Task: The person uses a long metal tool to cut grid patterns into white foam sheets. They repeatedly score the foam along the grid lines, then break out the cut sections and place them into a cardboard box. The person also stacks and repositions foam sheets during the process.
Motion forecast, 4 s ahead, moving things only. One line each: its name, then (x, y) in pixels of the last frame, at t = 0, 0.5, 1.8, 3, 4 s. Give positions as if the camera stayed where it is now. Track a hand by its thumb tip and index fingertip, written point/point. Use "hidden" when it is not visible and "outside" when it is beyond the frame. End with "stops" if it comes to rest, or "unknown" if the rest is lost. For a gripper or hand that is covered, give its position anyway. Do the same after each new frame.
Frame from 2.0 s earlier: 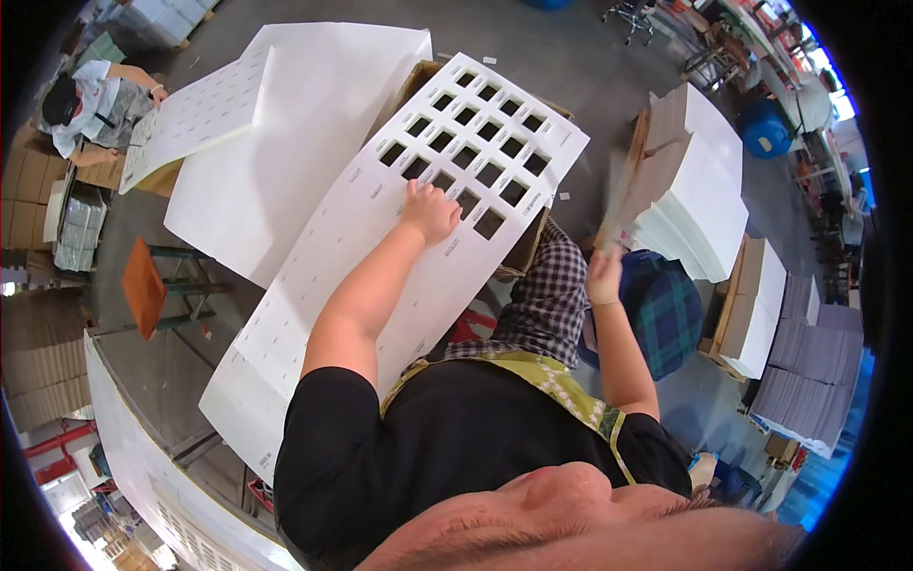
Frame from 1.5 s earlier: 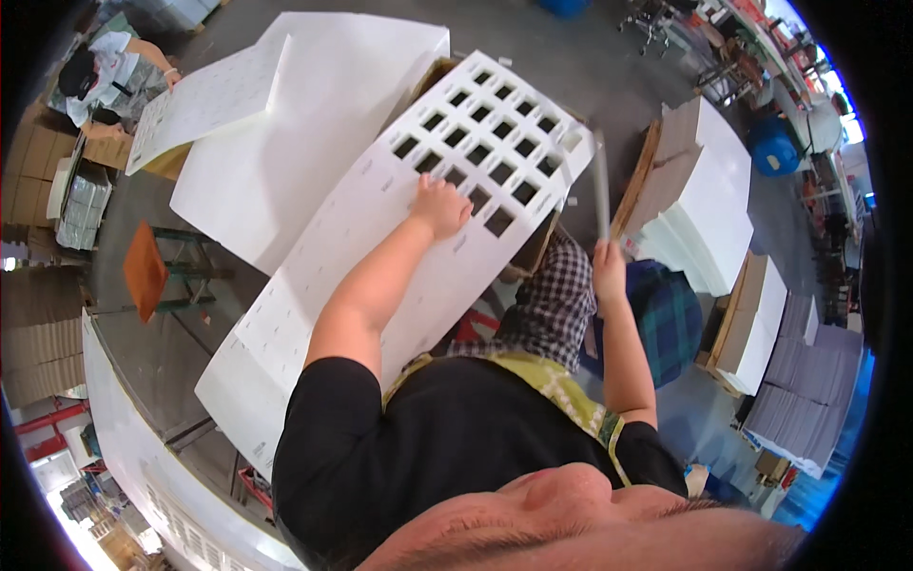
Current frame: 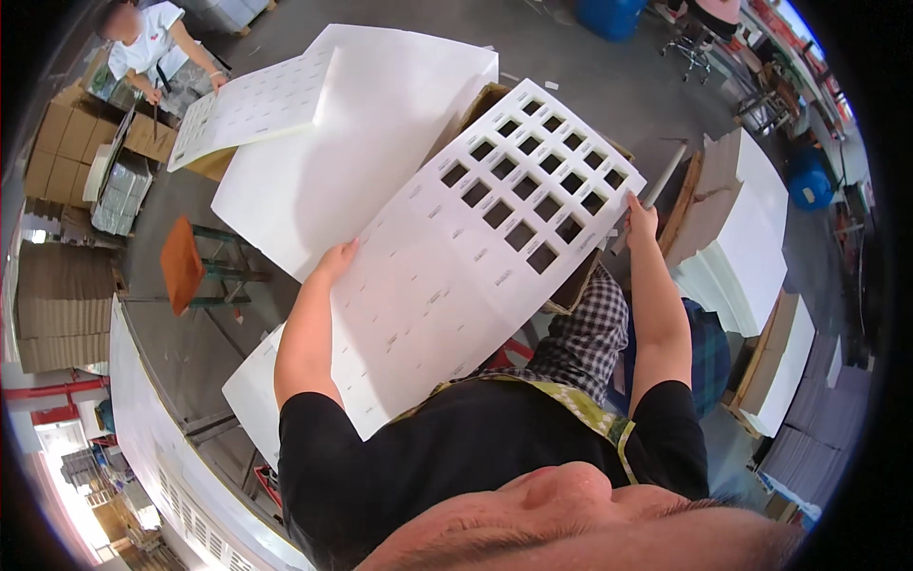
white foam sheet stack with grid cutouts: (468, 246) (470, 244) (447, 257) (438, 267) (434, 265)
long metal pick hammer: (652, 196) (665, 190) (671, 199) (489, 258) (510, 242)
left hand: (355, 241)/(353, 250) (351, 241)/(345, 253) (368, 225)/(358, 233) (378, 216)/(373, 226) (378, 213)/(373, 222)
right hand: (629, 191)/(634, 202) (636, 183)/(650, 194) (638, 190)/(644, 200) (500, 295)/(502, 294) (500, 306)/(505, 309)

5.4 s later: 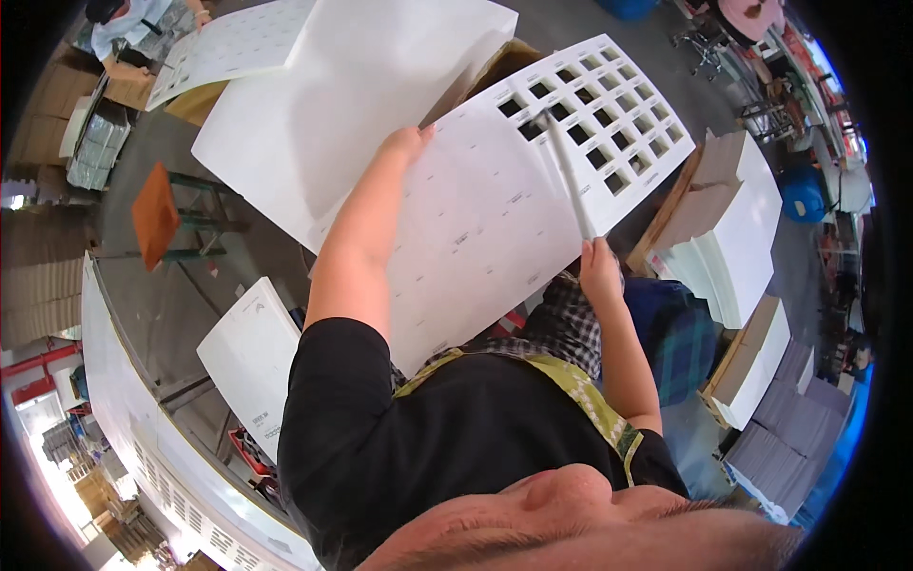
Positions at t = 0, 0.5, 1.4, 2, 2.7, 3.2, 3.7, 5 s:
long metal pick hammer: (575, 193) (600, 216) (646, 239) (688, 278) (649, 256) (645, 254) (618, 268) (605, 266)
left hand: (430, 123)/(417, 133) (432, 123)/(417, 135) (431, 122)/(416, 134) (432, 122)/(415, 135) (431, 123)/(416, 134) (470, 111)/(458, 91) (534, 144)/(528, 135) (533, 142)/(531, 136)
right hand: (590, 241)/(594, 242) (609, 277)/(610, 281) (613, 277)/(612, 278) (638, 321)/(630, 319) (620, 308)/(617, 311) (626, 313)/(621, 318) (618, 329)/(619, 332) (613, 330)/(616, 331)

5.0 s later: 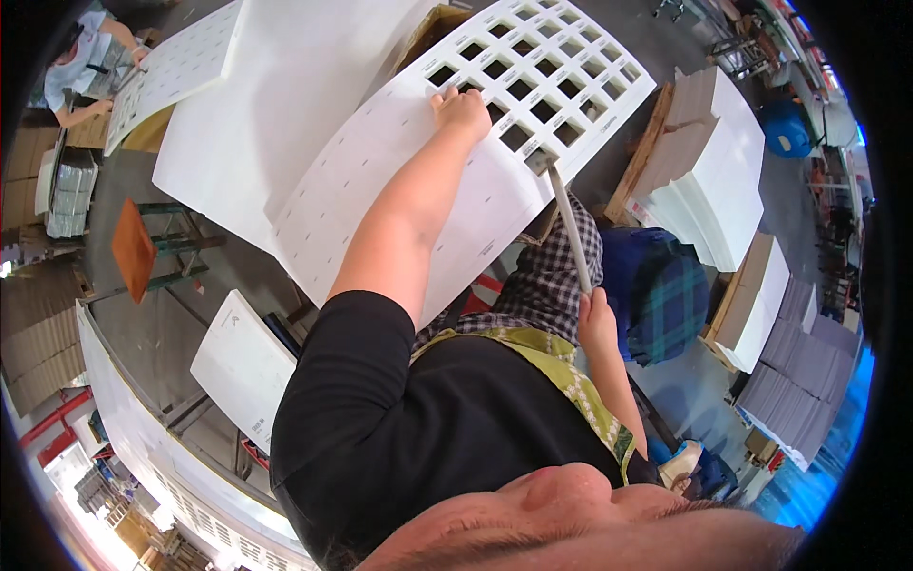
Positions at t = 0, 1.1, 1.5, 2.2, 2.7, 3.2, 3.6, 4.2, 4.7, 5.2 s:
white foam sheet stack with grid cutouts: (456, 148) (456, 144) (455, 159) (461, 138) (475, 120) (473, 134) (461, 139) (458, 145) stops
long metal pick hammer: (571, 231) (647, 216) (663, 154) (659, 107) (657, 81) (673, 121) (574, 203) (578, 194) (613, 224) (561, 199)
left hand: (474, 110)/(471, 103) (480, 109)/(471, 100) (343, 128)/(326, 113) (315, 169)/(308, 185) (341, 144)/(330, 157) (342, 143)/(329, 138) (465, 187)/(466, 162) stops
right hand: (587, 300)/(591, 301) (618, 275)/(616, 282) (634, 156)/(637, 164) (629, 96)/(642, 106) (629, 77)/(637, 85) (655, 133)/(645, 142) (583, 258)/(582, 267) (586, 262)/(586, 267) (584, 262)/(586, 264) (574, 255)/(580, 261)

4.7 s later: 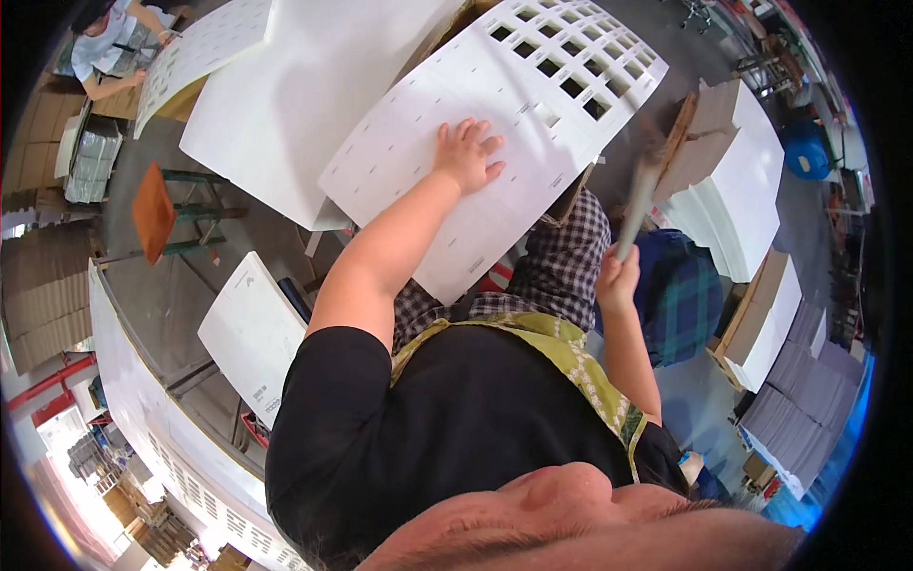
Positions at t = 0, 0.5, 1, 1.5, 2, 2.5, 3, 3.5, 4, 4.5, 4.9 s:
long metal pick hammer: (635, 211) (587, 184) (601, 175) (608, 179) (582, 186) (570, 201) (615, 192) (572, 201) (594, 186) (634, 204) (626, 207)
left hand: (498, 165)/(498, 140) (500, 163)/(499, 140) (498, 164)/(498, 140) (498, 165)/(499, 141) (499, 165)/(499, 140) (497, 166)/(498, 141) (498, 164)/(499, 140) (501, 165)/(500, 141) (497, 162)/(497, 139) (523, 124)/(525, 123) (519, 126)/(517, 129)
right hand: (605, 245)/(607, 248) (596, 239)/(602, 246) (607, 241)/(613, 249) (612, 243)/(618, 251) (602, 239)/(607, 248) (583, 257)/(588, 261) (600, 261)/(603, 262) (594, 265)/(600, 268) (603, 258)/(607, 263) (625, 268)/(617, 279) (618, 268)/(609, 279)

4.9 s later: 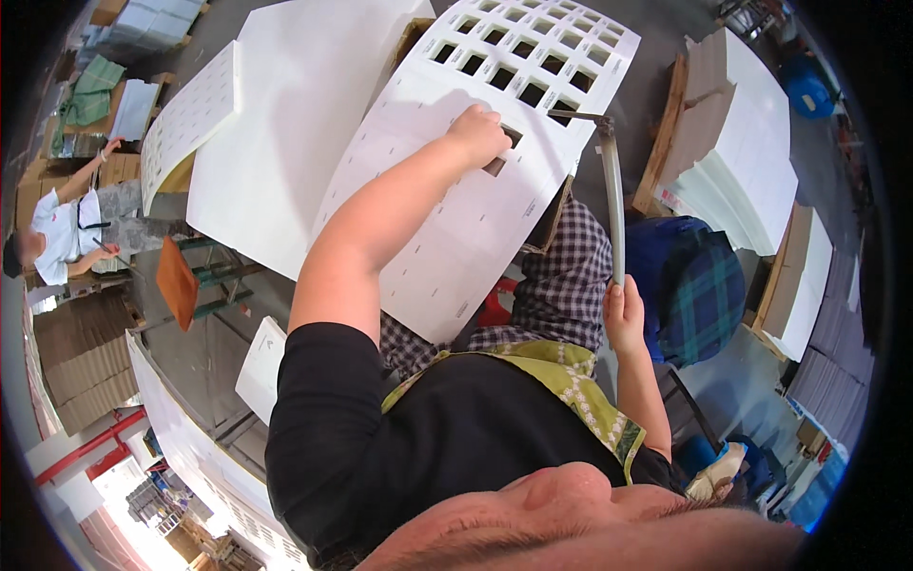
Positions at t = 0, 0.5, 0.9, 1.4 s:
long metal pick hammer: (616, 214) (558, 233) (558, 233) (605, 229)
left hand: (489, 149)/(488, 152) (486, 156)/(494, 150) (490, 167)/(496, 155) (495, 159)/(504, 153)
right hand: (615, 284)/(609, 295) (590, 300)/(599, 306) (591, 303)/(597, 309) (608, 299)/(601, 310)

